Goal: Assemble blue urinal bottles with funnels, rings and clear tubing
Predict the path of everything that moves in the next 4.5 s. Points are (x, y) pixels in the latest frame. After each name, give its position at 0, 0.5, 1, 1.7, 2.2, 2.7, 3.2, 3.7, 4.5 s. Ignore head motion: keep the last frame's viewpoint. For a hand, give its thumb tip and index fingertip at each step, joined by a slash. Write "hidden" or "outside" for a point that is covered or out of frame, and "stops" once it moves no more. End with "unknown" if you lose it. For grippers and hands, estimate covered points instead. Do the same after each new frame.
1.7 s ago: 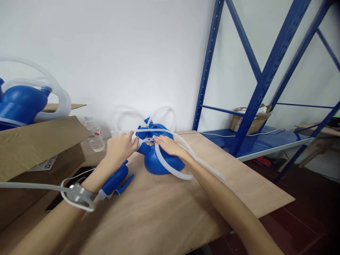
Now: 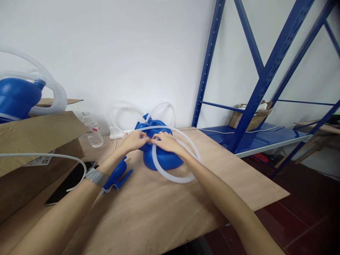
blue funnel with handle: (116, 174) (116, 174) (116, 174) (116, 174) (116, 174) (116, 174) (116, 174) (116, 174) (112, 166)
left hand: (149, 139)/(144, 143) (148, 139)/(145, 141) (146, 140)/(142, 141) (148, 140)/(142, 142) (148, 139)/(143, 141) (147, 139)/(144, 142) (147, 140)/(144, 141) (138, 153)/(141, 143) (123, 170)/(118, 156)
right hand: (150, 140)/(152, 142) (149, 142)/(151, 142) (149, 143)/(151, 142) (149, 141)/(151, 142) (148, 143)/(150, 142) (148, 143)/(151, 143) (148, 142)/(151, 142) (165, 124)/(164, 122) (197, 198)/(194, 191)

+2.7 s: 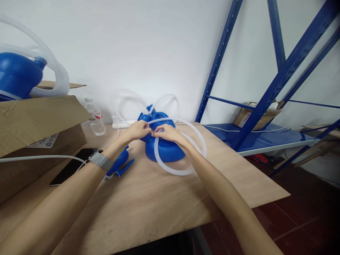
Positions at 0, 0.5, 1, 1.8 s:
blue funnel with handle: (119, 162) (119, 162) (119, 162) (114, 153)
left hand: (150, 130)/(146, 133) (150, 131)/(147, 132) (141, 143)/(143, 133) (125, 159)/(120, 144)
right hand: (151, 134)/(153, 134) (151, 133)/(153, 134) (170, 115)/(168, 113) (196, 190)/(194, 184)

